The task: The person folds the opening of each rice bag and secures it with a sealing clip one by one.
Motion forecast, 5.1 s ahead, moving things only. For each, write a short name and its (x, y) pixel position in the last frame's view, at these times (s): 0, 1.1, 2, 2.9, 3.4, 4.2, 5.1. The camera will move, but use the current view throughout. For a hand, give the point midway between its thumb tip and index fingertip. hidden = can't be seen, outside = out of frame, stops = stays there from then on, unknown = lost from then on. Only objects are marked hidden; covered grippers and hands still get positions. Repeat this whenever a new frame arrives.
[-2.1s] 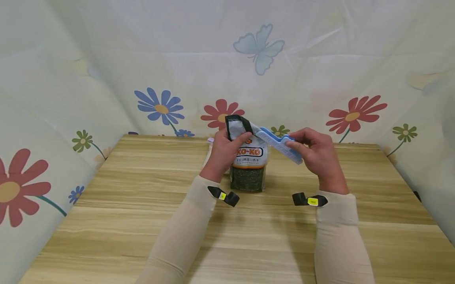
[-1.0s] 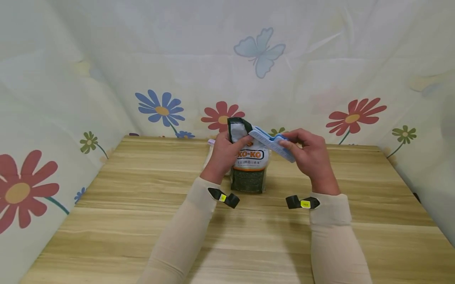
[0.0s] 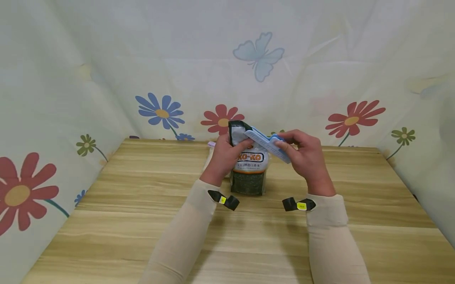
blue sealing clip: (268, 145) (264, 145) (261, 142) (258, 141) (258, 141) (256, 139) (252, 134)
right hand: (271, 140) (268, 140) (265, 139) (263, 139) (263, 138) (261, 136) (266, 135)

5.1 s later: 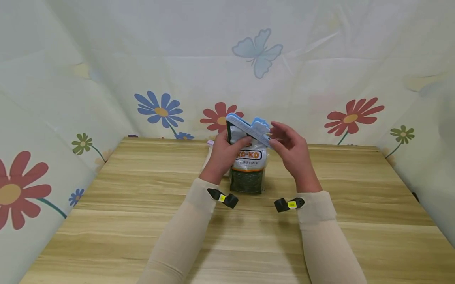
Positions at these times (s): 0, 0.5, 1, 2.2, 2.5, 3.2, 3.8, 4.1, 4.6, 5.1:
green and white KO-KO rice bag: (248, 163) (248, 162) (248, 161) (253, 160) (257, 159) (260, 162) (259, 167) stops
blue sealing clip: (251, 131) (253, 130) (254, 129) (260, 127) (264, 123) (263, 126) (259, 134) (258, 137) (256, 143) (256, 144)
left hand: (244, 131) (244, 131) (239, 154) (242, 160) (246, 156) (248, 153) (244, 155) (244, 158) (242, 161) (242, 162)
right hand: (265, 132) (254, 154) (251, 164) (253, 163) (258, 163) stops

